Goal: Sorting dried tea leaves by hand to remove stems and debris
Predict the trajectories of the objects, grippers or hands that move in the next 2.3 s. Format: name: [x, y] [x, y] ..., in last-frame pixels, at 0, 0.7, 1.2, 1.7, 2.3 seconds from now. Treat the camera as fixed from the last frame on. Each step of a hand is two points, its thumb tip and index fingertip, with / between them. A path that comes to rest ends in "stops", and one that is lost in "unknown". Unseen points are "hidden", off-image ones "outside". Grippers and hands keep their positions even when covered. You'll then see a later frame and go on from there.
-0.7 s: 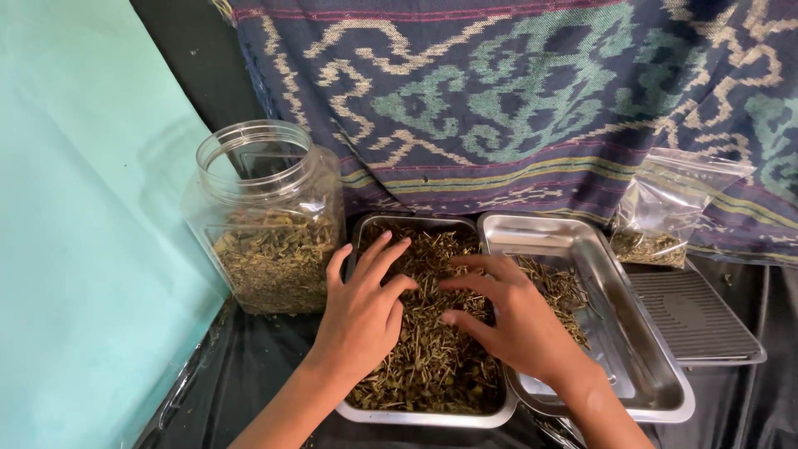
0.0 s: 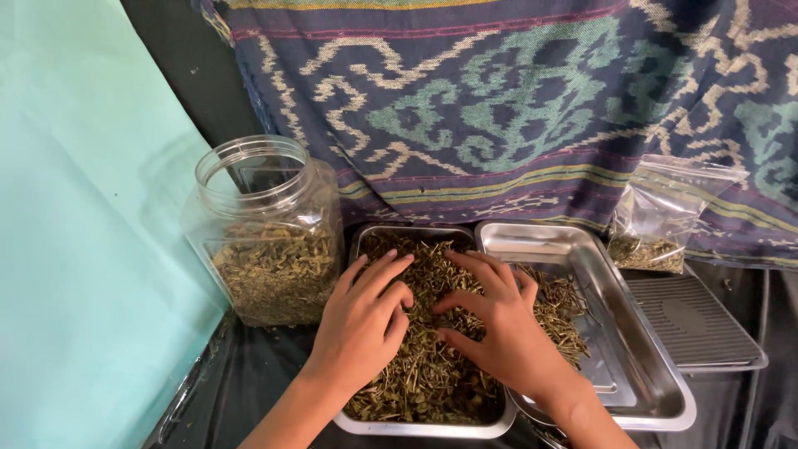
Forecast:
small dried tea leaf piece: hidden hidden [439, 313] [436, 304] [274, 167]
left hand: [400, 304]/[404, 310] [408, 308]/[411, 306] [439, 327]/[432, 310] [426, 308]/[421, 304] [265, 178]/[259, 188]
right hand: [439, 337]/[439, 317] [430, 356]/[438, 348] [445, 316]/[446, 316] [458, 306]/[453, 302] [450, 315]/[448, 315]

